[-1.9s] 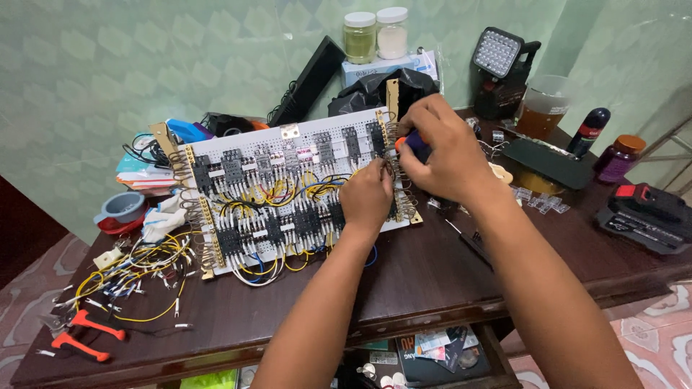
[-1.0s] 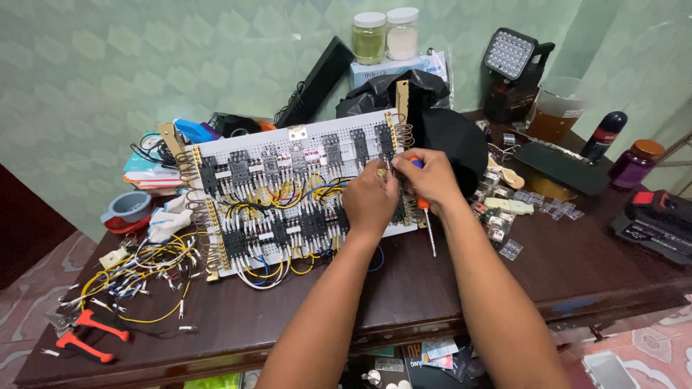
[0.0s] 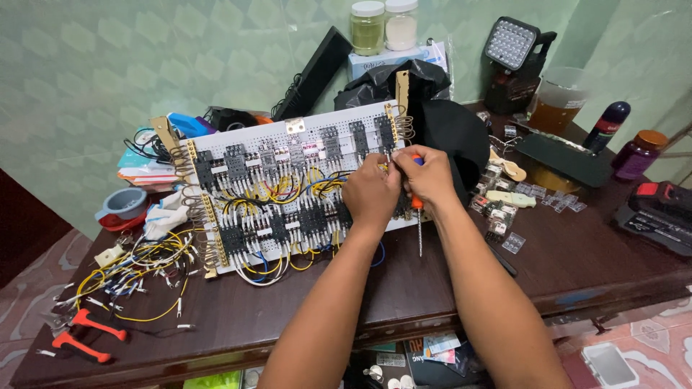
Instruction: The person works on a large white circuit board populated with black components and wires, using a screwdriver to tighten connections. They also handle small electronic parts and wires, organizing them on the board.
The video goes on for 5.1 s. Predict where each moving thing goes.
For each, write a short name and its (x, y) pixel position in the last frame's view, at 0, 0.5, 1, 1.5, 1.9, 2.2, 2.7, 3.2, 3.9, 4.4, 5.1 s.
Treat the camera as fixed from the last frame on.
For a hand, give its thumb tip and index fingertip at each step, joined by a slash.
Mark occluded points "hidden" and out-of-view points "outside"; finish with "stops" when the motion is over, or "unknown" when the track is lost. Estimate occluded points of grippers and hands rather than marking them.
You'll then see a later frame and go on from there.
orange and blue screwdriver: (417, 203) (417, 204) (418, 206) (430, 199) (446, 200) (424, 200) stops
right hand: (396, 158)/(393, 157) (395, 156)/(393, 157) (399, 157)/(395, 156) (419, 160)/(407, 147) (413, 146)/(414, 141) (393, 157)/(393, 156) stops

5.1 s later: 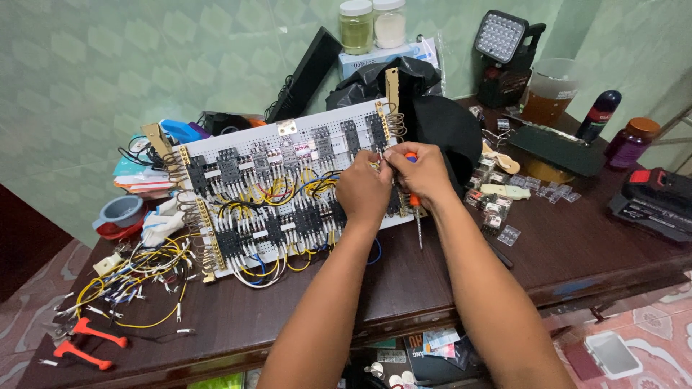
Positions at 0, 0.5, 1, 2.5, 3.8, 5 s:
orange and blue screwdriver: (414, 200) (411, 200) (422, 157) (404, 141) (472, 160) (458, 217)
left hand: (381, 165)/(375, 163) (383, 162)/(375, 163) (383, 162)/(375, 162) (382, 160)/(377, 164) (391, 169)/(383, 169) (143, 293)/(145, 289)
right hand: (388, 155)/(387, 153) (388, 150)/(388, 149) (420, 140)/(432, 128) (403, 142)/(425, 127) (493, 166)/(492, 154) (473, 221)/(465, 217)

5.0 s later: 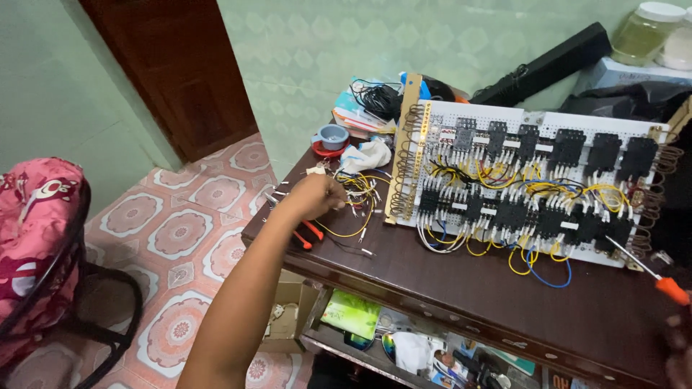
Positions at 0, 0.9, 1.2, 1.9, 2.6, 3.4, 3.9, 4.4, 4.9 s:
orange and blue screwdriver: (670, 289) (677, 294) (684, 302) outside outside (468, 388) (487, 381) (516, 387) (531, 388)
short white jumper wire: hidden hidden (333, 186) (473, 370) (453, 366) (440, 362) (437, 336) (448, 237) (450, 240)
left hand: (341, 206)/(343, 204) (337, 192)/(347, 190) (338, 185)/(349, 182) (468, 374)/(476, 360) (445, 346)/(443, 333) (433, 363)/(428, 358) (436, 336)/(432, 337) (453, 218)/(449, 221) (450, 221)/(445, 219)
right hand: outside/(681, 294) outside outside (478, 388)/(485, 385) outside outside (460, 369)/(459, 361) (489, 372)/(488, 363) (507, 377)/(507, 363)

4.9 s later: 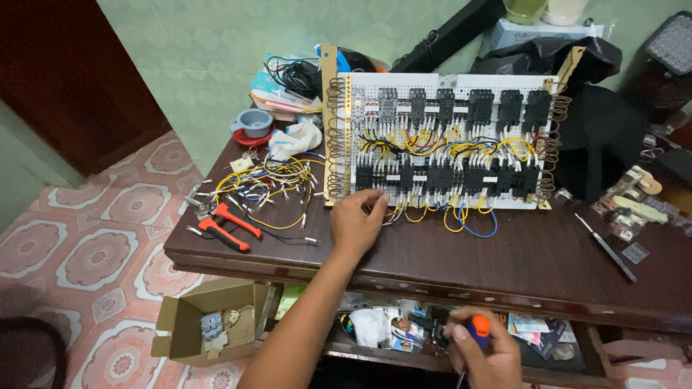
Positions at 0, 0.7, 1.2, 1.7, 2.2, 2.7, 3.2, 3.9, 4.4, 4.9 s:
orange and blue screwdriver: (476, 335) (494, 248) (414, 201) (412, 212) (405, 212) (387, 202) hidden hidden (397, 187) (397, 185)
right hand: (455, 331)/(454, 319) (488, 282)/(500, 244) (405, 212)/(403, 199) (402, 220)/(393, 207) (397, 218)/(389, 205) (388, 214)/(390, 205) (417, 211)/(402, 199) (404, 205)/(394, 192) (395, 207)/(386, 198) (394, 207)/(383, 194)

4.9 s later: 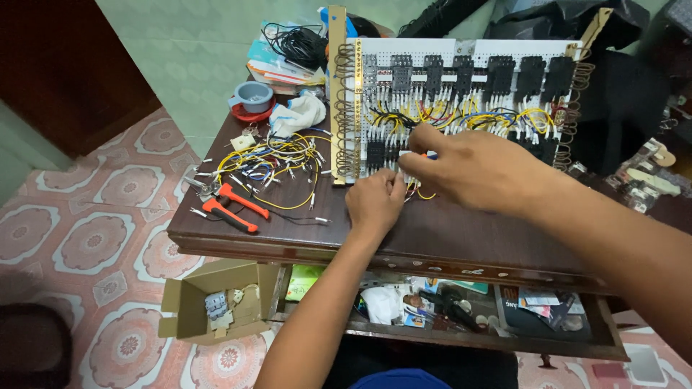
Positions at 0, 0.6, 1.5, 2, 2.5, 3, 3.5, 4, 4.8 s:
orange and blue screwdriver: (423, 157) (422, 151) (426, 154) (428, 155) (427, 156) (425, 157) (462, 171) (493, 183) (483, 203)
short white jumper wire: (410, 190) (410, 191) (408, 194) (413, 191) (413, 191) (409, 193) (416, 186) (423, 179) (418, 184)
left hand: (396, 179)/(395, 180) (394, 178)/(395, 179) (396, 175)/(393, 175) (400, 173)/(398, 175) (402, 173)/(398, 176) (398, 176)/(395, 175) (394, 179)/(394, 174) (422, 185)/(413, 183) (410, 184)/(406, 185)
right hand: (419, 180)/(408, 167) (417, 171)/(402, 164) (415, 175)/(415, 165) (420, 171)/(421, 164) (430, 170)/(425, 166) (433, 176)/(425, 166) (418, 183)/(422, 176) (513, 179)/(519, 180) (502, 199)/(507, 202)

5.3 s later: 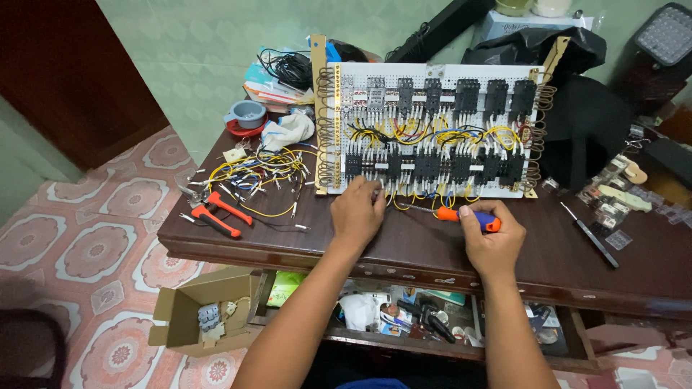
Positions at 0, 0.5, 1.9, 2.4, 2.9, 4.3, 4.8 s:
orange and blue screwdriver: (449, 214) (450, 215) (396, 180) (395, 175) stops
right hand: (466, 210)/(470, 213) (467, 210)/(471, 213) (400, 194)/(403, 185) (397, 196)/(397, 183) (396, 197)/(390, 186) (401, 185)/(392, 181) (400, 185)/(391, 179)

